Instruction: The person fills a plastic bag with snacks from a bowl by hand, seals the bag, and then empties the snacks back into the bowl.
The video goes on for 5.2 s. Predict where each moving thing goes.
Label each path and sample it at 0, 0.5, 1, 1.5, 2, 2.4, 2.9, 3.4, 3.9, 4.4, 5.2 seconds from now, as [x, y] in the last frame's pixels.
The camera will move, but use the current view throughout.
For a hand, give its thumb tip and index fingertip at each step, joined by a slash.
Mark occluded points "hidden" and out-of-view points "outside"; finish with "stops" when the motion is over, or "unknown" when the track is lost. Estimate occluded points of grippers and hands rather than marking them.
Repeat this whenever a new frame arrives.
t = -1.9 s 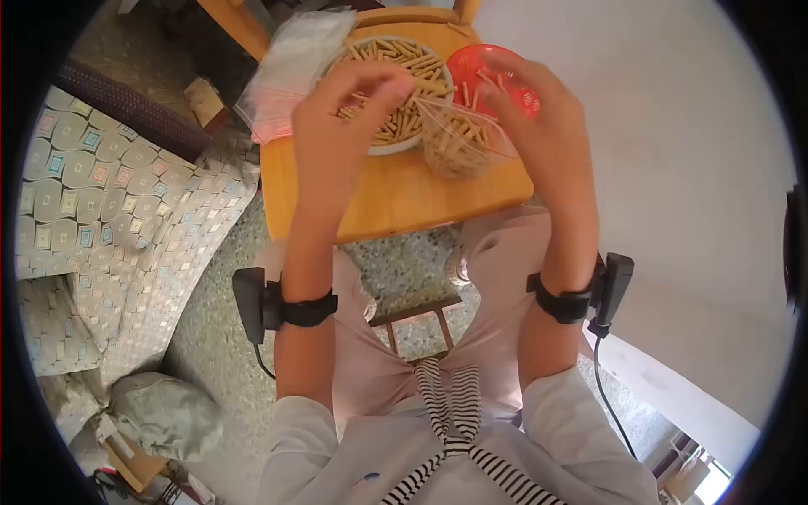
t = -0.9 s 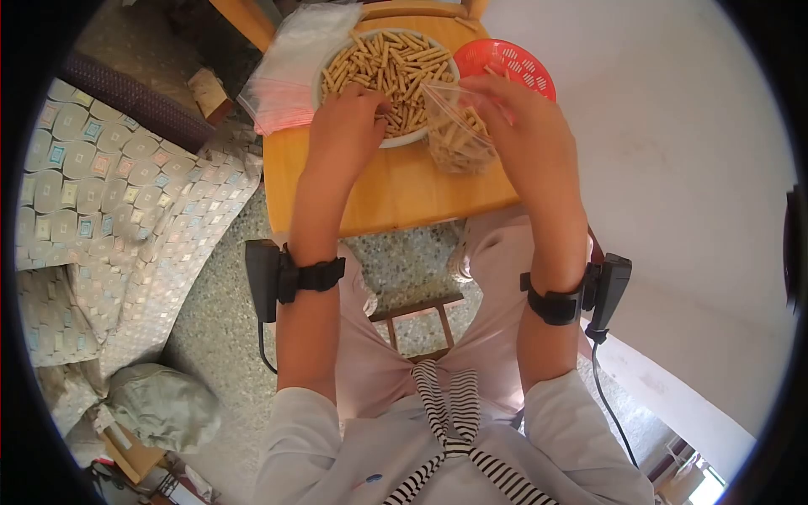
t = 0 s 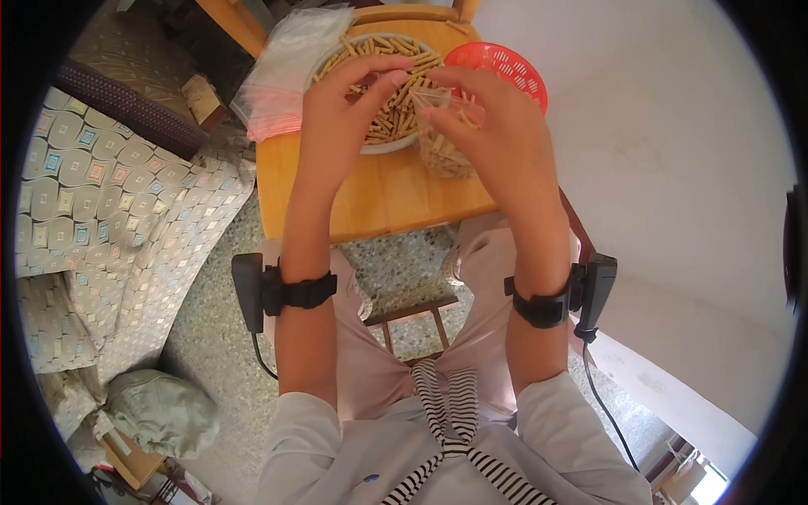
tan snack stick: [408, 73] [405, 94] [414, 100] [402, 79] [403, 82] [403, 78] [411, 70] [450, 109] hidden hidden hidden
left hand: [398, 80]/[401, 61] [406, 114]/[408, 84] [413, 119]/[420, 93] [411, 99]/[408, 78] [381, 91]/[381, 66] [390, 98]/[392, 74] [411, 91]/[406, 69] [450, 123]/[457, 94] [430, 104]/[434, 72] [418, 94]/[414, 64] [380, 121]/[382, 94]
right hand: [433, 111]/[447, 82] [413, 104]/[413, 80] [424, 99]/[422, 71] [407, 96]/[416, 78] [407, 97]/[407, 75] [410, 100]/[395, 76] [469, 70]/[474, 61] [492, 105]/[489, 98] [487, 99]/[474, 87] [459, 110]/[448, 91] [432, 100]/[433, 82]

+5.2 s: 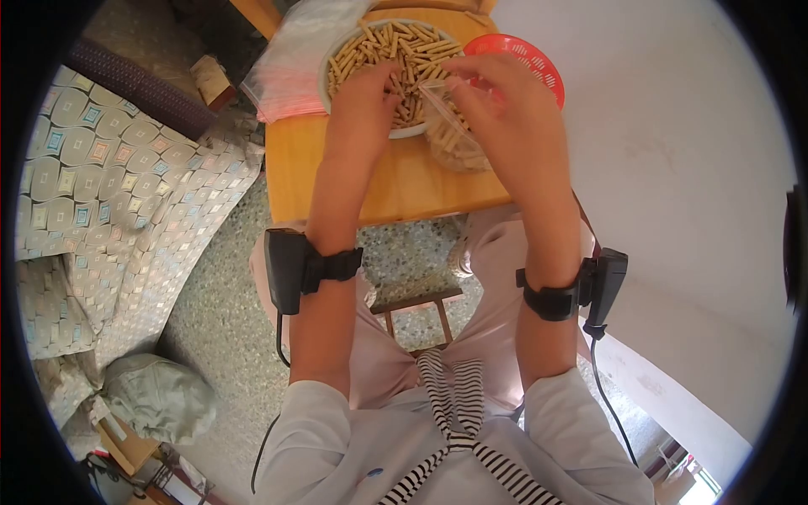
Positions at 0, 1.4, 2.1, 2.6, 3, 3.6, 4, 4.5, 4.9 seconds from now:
clear zip bag of snack sticks: [452, 131] [454, 137] [454, 137] [454, 137] [454, 137] [454, 137] [473, 137] [457, 125] [453, 129]
tan snack stick: hidden [431, 66] [425, 58] [449, 74] [455, 84] [438, 52] hidden hidden hidden
left hand: [396, 106]/[399, 79] [433, 78]/[432, 61] [434, 75]/[428, 47] [444, 90]/[451, 66] [451, 104]/[462, 78] [418, 56]/[421, 35] [469, 118]/[485, 85] [405, 99]/[403, 75] [397, 108]/[396, 86]
right hand: [456, 86]/[457, 69] [443, 81]/[441, 46] [447, 89]/[455, 77] [440, 98]/[451, 74] [447, 97]/[455, 67] [473, 83]/[486, 69] [494, 111]/[504, 103] [447, 96]/[457, 84] [434, 99]/[443, 87]

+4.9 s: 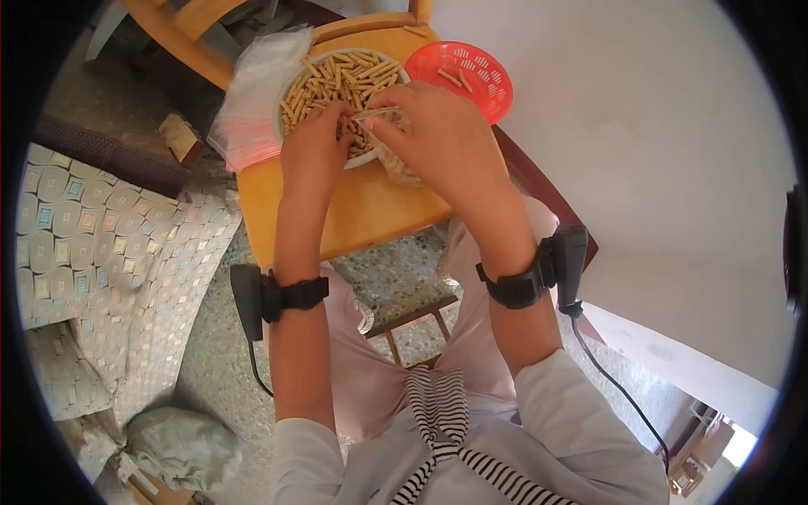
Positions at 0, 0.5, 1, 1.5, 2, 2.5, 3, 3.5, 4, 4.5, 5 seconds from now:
clear zip bag of snack sticks: [395, 151] [391, 154] [398, 152] [398, 152] [398, 152] [398, 152] [418, 150] [408, 147] [405, 147] [404, 149] [397, 155]
tan snack stick: hidden [339, 105] [376, 98] [385, 65] [369, 86] [386, 71] [413, 147] hidden hidden hidden hidden
left hand: [352, 137]/[348, 116] [350, 112]/[345, 86] [380, 104]/[363, 57] [355, 91]/[352, 67] [378, 99]/[369, 74] [367, 90]/[358, 76] [403, 122]/[404, 102] [347, 132]/[351, 117] [347, 134]/[354, 114] [350, 131]/[353, 129] [348, 85]/[343, 71]
right hand: [376, 126]/[384, 111] [368, 122]/[366, 102] [379, 106]/[360, 78] [404, 73]/[395, 42] [383, 76]/[366, 51] [411, 68]/[411, 53] [426, 123]/[434, 111] [427, 112]/[425, 104] [417, 115]/[417, 105] [406, 111]/[415, 98] [384, 116]/[386, 89]

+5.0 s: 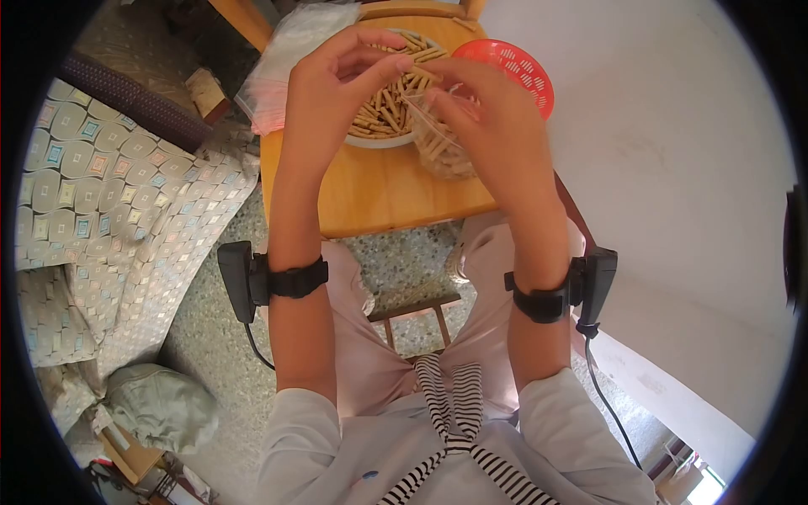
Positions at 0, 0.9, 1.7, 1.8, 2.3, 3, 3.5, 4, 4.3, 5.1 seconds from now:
clear zip bag of snack sticks: [441, 141] [451, 137] [451, 137] [451, 137] [452, 138] [449, 141] [449, 141] [449, 141] [449, 141] [458, 141]
tan snack stick: [404, 53] [428, 61] [456, 65] [462, 80] hidden hidden hidden hidden hidden hidden
tan snack stick: hidden hidden hidden hidden hidden [406, 67] [439, 94] [424, 71] [435, 59] hidden
left hand: [400, 62]/[396, 48] [411, 73]/[407, 56] [408, 82]/[405, 55] [388, 88]/[391, 58] [368, 125]/[372, 109] [402, 84]/[401, 73] [430, 103]/[435, 84] [419, 78]/[414, 64] [416, 76]/[411, 62] [439, 106]/[442, 79]
right hand: [432, 100]/[437, 73] [436, 84]/[447, 64] [467, 73]/[468, 61] [476, 85]/[476, 74] [478, 122]/[474, 101] [460, 94]/[469, 73] [442, 92]/[442, 71] [433, 83]/[447, 62] [438, 81]/[450, 60] [484, 116]/[477, 103]

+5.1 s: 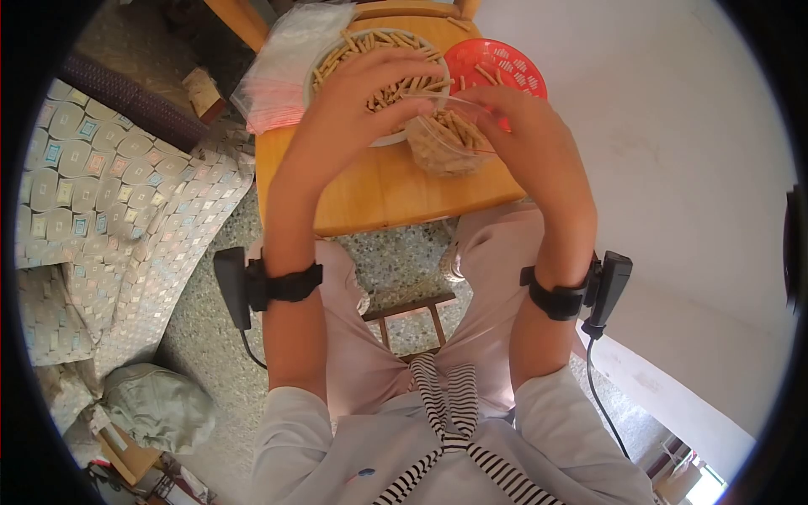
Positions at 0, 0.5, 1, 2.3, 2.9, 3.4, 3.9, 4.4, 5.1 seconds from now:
clear zip bag of snack sticks: [448, 139] [437, 142] [431, 146] [413, 159] [412, 160] stops
left hand: [429, 104]/[433, 78] [402, 111]/[402, 105] [397, 118]/[388, 109] [386, 148]/[388, 123] [380, 132]/[379, 121] [390, 122]/[387, 105] [375, 126]/[375, 115] [381, 129]/[377, 119] [389, 130]/[382, 122]
right hand: [474, 114]/[468, 101] [422, 122]/[432, 103] [423, 125]/[435, 116] [414, 117]/[415, 112] [413, 116]/[413, 115] [398, 132]/[411, 124] [413, 128]/[416, 122] stops

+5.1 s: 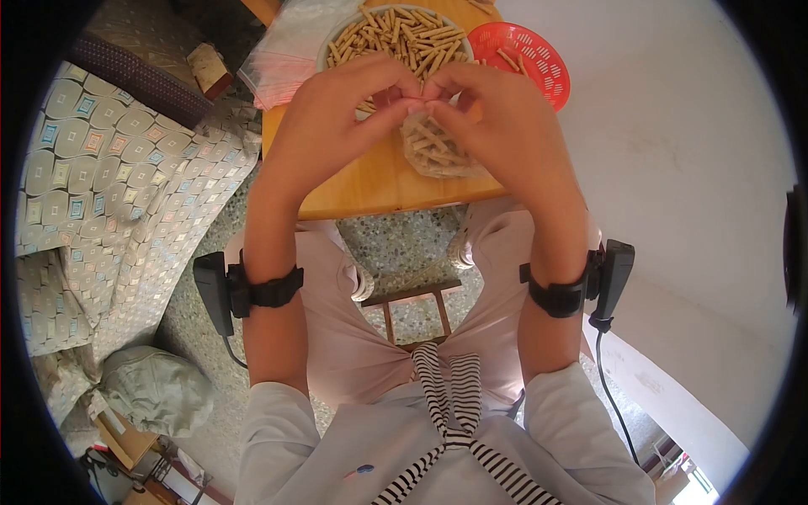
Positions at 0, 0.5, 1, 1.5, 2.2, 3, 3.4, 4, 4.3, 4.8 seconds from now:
clear zip bag of snack sticks: [436, 144] [430, 146] [417, 146] [410, 147] [408, 146] [418, 149] [411, 146] [405, 142] [405, 143] [414, 151]
left hand: [415, 107]/[407, 98] [397, 109]/[390, 96] [375, 109]/[366, 97] [361, 104]/[352, 95] [358, 101]/[349, 95] [395, 112]/[388, 103] [385, 116]/[374, 109] [390, 111]/[386, 81] [387, 105]/[386, 75] [392, 132]/[387, 119]
right hand: [439, 106]/[440, 99] [428, 113]/[434, 105] [425, 118]/[432, 108] [422, 129]/[431, 116] [428, 145]/[440, 127] [439, 135]/[444, 127] [434, 163]/[431, 151] [429, 177]/[435, 161] [431, 168]/[435, 159] [432, 149]/[435, 138]

